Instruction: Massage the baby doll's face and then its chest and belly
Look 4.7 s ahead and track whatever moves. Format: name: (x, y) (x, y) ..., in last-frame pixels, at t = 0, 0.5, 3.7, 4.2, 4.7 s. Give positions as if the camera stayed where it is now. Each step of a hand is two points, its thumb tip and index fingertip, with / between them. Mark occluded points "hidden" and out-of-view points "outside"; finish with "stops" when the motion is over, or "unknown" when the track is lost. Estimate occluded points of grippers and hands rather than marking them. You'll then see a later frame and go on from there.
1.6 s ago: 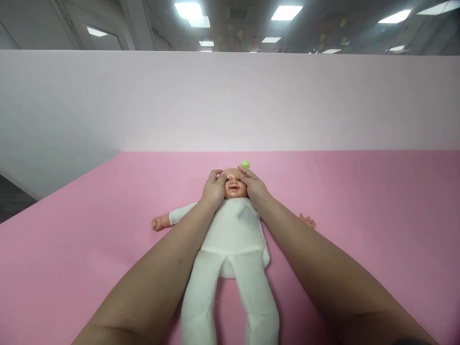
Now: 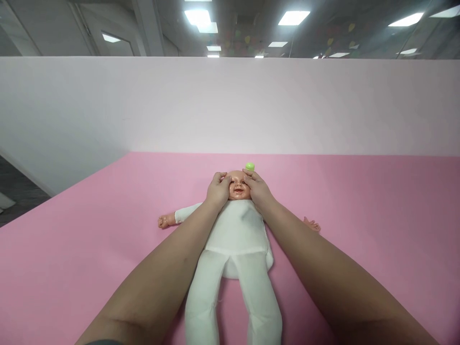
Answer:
right hand: (244, 176)/(243, 170) (244, 179)/(242, 169) (293, 196)/(294, 188) unknown

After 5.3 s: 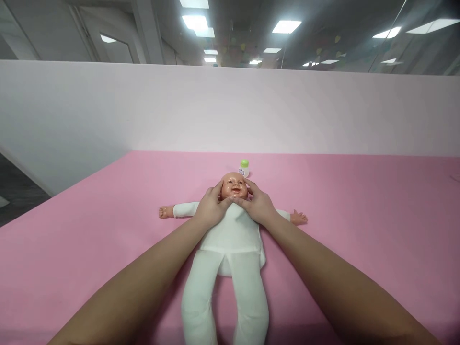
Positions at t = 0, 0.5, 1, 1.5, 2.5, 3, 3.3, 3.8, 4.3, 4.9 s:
right hand: (235, 198)/(244, 178) (239, 196)/(242, 181) (237, 196)/(243, 180) (241, 192)/(242, 182) (242, 191)/(242, 183) (235, 197)/(240, 184) (239, 193)/(241, 184) (237, 194)/(241, 184) (240, 193)/(241, 186) (235, 197)/(242, 188)

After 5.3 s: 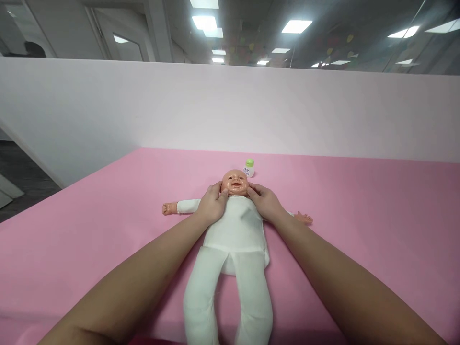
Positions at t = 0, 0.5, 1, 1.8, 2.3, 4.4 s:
small white bottle with green cap: (249, 169) (249, 169) (249, 169) (249, 169) (249, 169) (268, 191)
left hand: (227, 188)/(226, 183) (235, 194)/(227, 184) (224, 188)/(224, 182) (229, 193)/(227, 185) (240, 202)/(230, 179) (272, 179)/(274, 185)
right hand: (249, 188)/(246, 184) (240, 194)/(247, 189) (249, 188)/(245, 187) (246, 196)/(246, 187) (253, 175)/(258, 168) (272, 196)/(270, 177)

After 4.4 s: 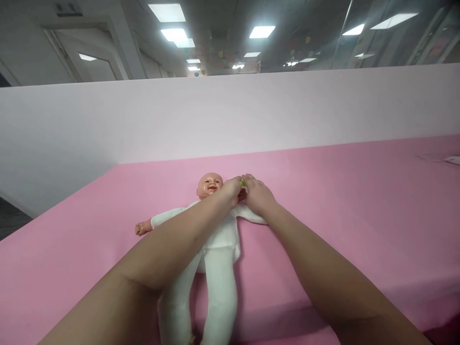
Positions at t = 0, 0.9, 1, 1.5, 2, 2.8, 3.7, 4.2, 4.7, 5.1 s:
left hand: (245, 177)/(247, 183) (181, 191)/(206, 193) (175, 190)/(202, 191) (174, 190)/(204, 191) (172, 189)/(200, 190) (185, 190)/(204, 193) (199, 207)/(205, 196) (201, 208)/(207, 199) (204, 242)/(222, 233) (208, 227)/(220, 211)
right hand: (247, 193)/(244, 176) (164, 272)/(173, 211) (170, 255)/(179, 208) (167, 276)/(173, 213) (164, 278)/(173, 216) (185, 245)/(187, 207) (206, 257)/(191, 240) (217, 215)/(216, 199) (222, 205)/(220, 194) (221, 206)/(219, 194)

